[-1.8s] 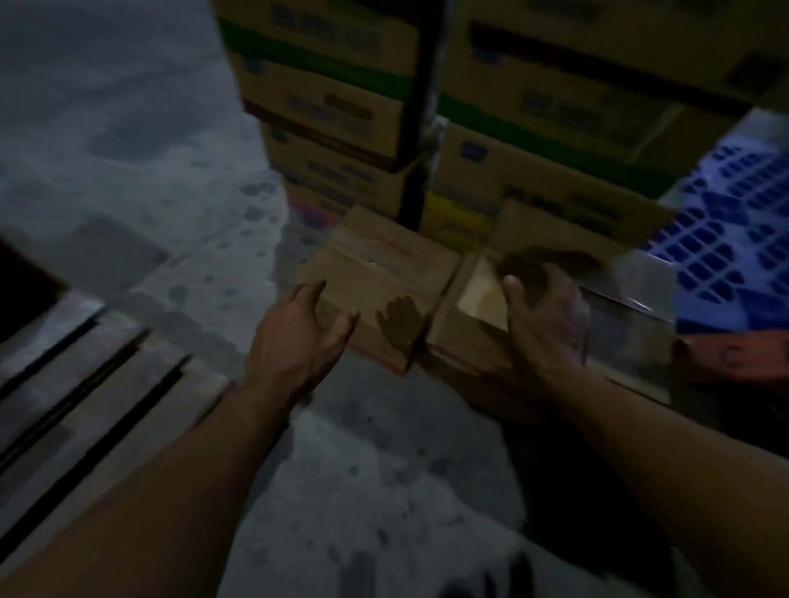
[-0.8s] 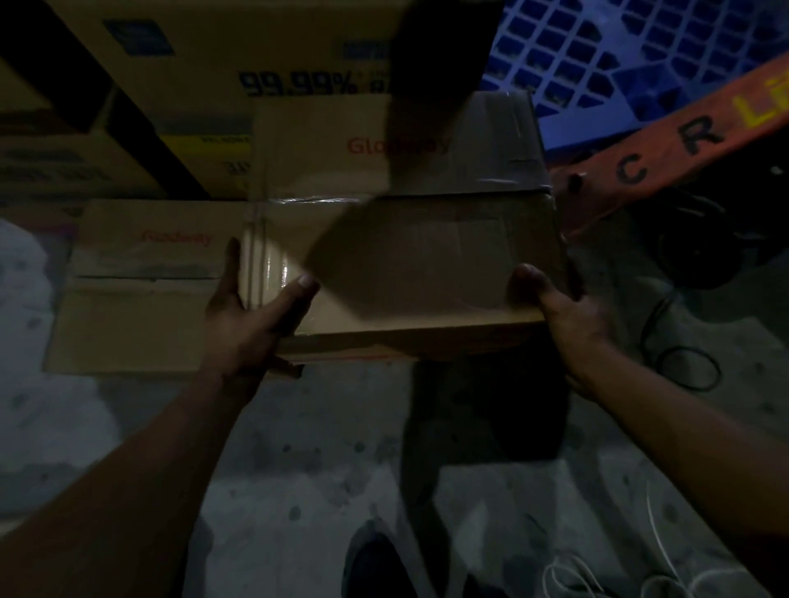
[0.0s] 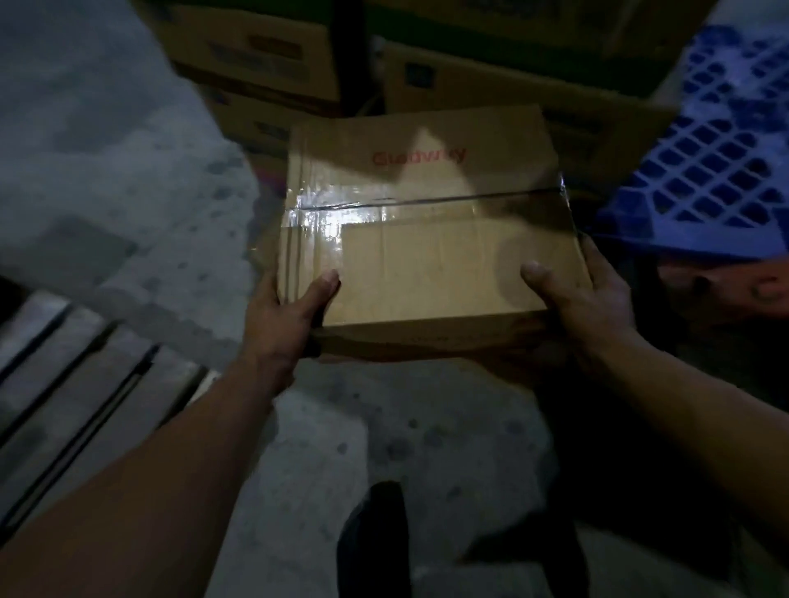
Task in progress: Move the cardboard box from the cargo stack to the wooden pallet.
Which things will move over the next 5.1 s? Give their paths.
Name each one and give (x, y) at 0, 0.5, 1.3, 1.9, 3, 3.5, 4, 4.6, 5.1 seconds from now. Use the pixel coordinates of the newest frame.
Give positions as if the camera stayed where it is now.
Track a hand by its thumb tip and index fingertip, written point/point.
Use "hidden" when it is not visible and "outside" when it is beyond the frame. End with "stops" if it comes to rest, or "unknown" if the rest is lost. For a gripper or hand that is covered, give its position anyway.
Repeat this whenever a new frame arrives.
cardboard box with red Glodway logo: (429, 228) outside outside outside outside stops
plain-topped taped cardboard box: hidden hidden hidden hidden hidden (474, 264) (504, 271) (512, 286) (511, 296)
left hand: (335, 273)/(311, 256) outside outside outside outside (350, 265)/(333, 251) (439, 296)/(431, 298) (454, 305)/(425, 297) (453, 326)/(439, 313)
right hand: (536, 258)/(567, 224) (146, 295)/(158, 256) outside outside (145, 239)/(198, 218) (487, 262)/(523, 265) (542, 323)/(580, 334) (556, 345)/(585, 347) (556, 348)/(582, 350)

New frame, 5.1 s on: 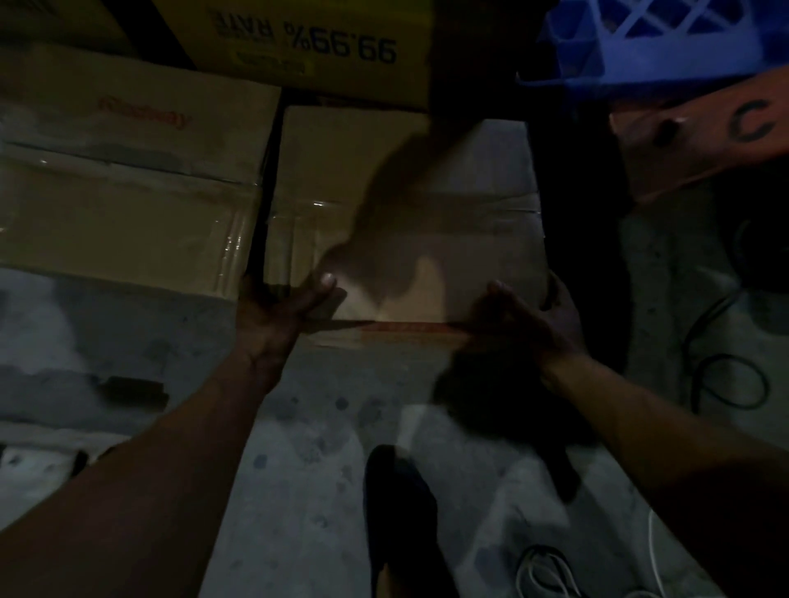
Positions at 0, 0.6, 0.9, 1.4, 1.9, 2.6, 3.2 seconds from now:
plain-topped taped cardboard box: (407, 222) (345, 486) outside outside outside outside outside
left hand: (332, 292)/(309, 274) outside/(120, 532) outside unknown
right hand: (487, 284)/(521, 268) (534, 578)/(576, 476) outside outside outside outside outside

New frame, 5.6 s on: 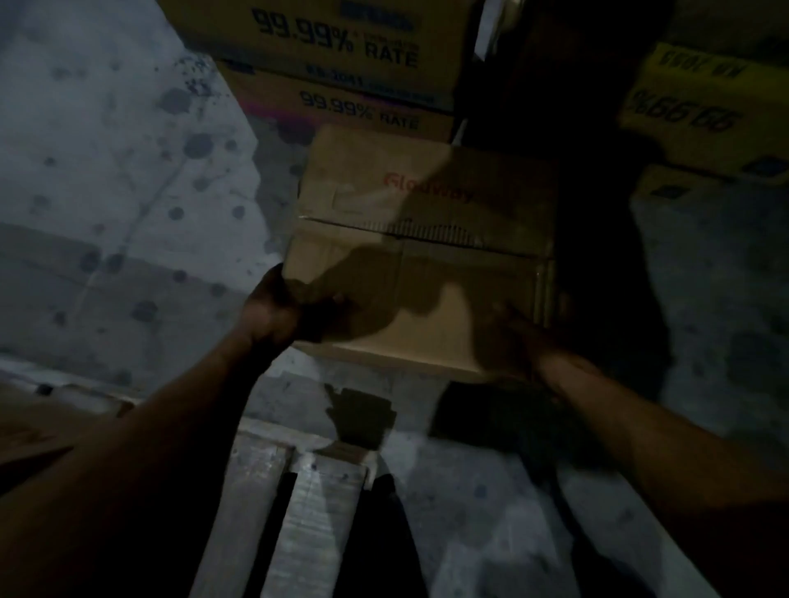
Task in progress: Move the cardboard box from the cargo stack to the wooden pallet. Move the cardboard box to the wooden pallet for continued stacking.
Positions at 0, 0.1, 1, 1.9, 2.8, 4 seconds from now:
torn cardboard box with red Glodway logo: (422, 253) (418, 240) (226, 560) outside outside hidden
left hand: (320, 296)/(303, 265) (345, 294)/(303, 263) outside outside outside unknown

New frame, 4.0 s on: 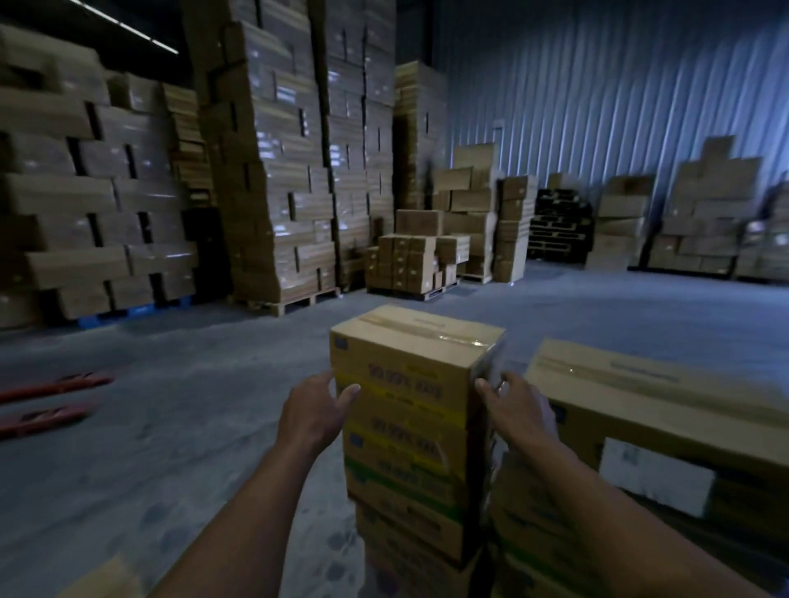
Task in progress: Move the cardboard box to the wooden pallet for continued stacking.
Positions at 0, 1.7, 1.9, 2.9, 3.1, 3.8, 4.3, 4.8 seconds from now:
wide cardboard box with blue Glodway logo: (417, 358) (405, 330) (395, 299) (259, 349) (187, 390) outside outside outside
right hand: (477, 378)/(490, 377) (446, 329)/(476, 348) (439, 303)/(463, 318) (327, 330)/(332, 323) (276, 361)/(283, 351) outside/(59, 501) outside outside

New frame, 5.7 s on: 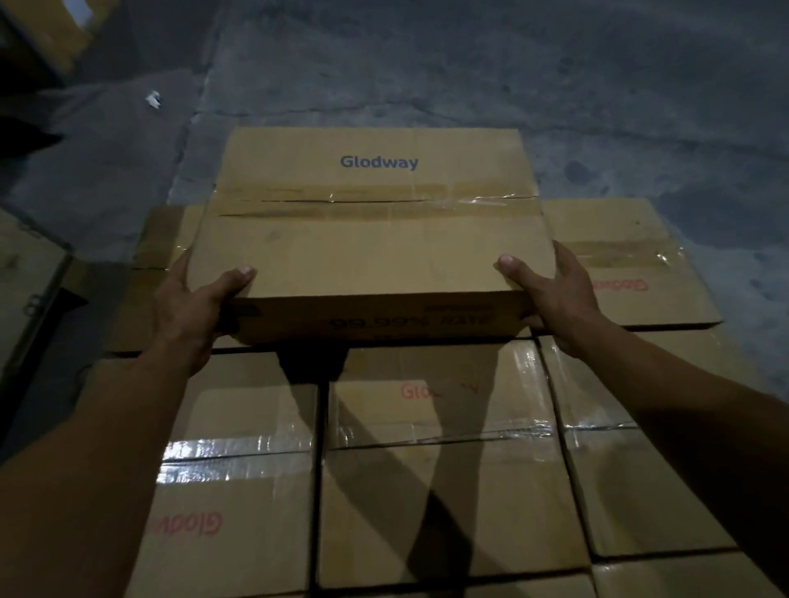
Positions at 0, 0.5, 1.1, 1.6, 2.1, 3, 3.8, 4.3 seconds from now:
left hand: (251, 268)/(218, 247) (256, 267)/(208, 258) outside unknown
right hand: (504, 255)/(530, 240) (503, 249)/(533, 246) outside unknown

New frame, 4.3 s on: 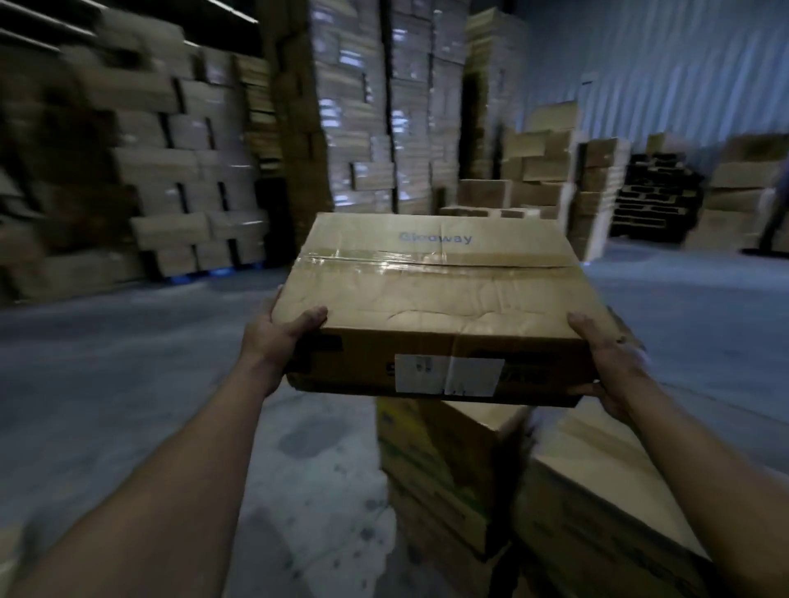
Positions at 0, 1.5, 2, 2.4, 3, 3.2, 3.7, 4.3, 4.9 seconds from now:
blue-logo Glodway box with white label: (441, 302) (119, 471) (120, 500) (110, 511) (110, 519) (109, 524) (109, 524) hidden hidden
left hand: (324, 308)/(292, 289) (15, 555)/outside (33, 573)/(2, 576) (23, 585)/outside (22, 590)/outside (45, 595)/(16, 597) (146, 545)/(132, 535) (476, 463)/(455, 429) (591, 466)/(564, 441)
right hand: (568, 310)/(579, 309) (204, 444)/(220, 437) (202, 474)/(215, 465) (196, 485)/(211, 475) (196, 488)/(227, 471) (199, 503)/(224, 485) (283, 483)/(305, 469) (648, 510)/(676, 490) outside

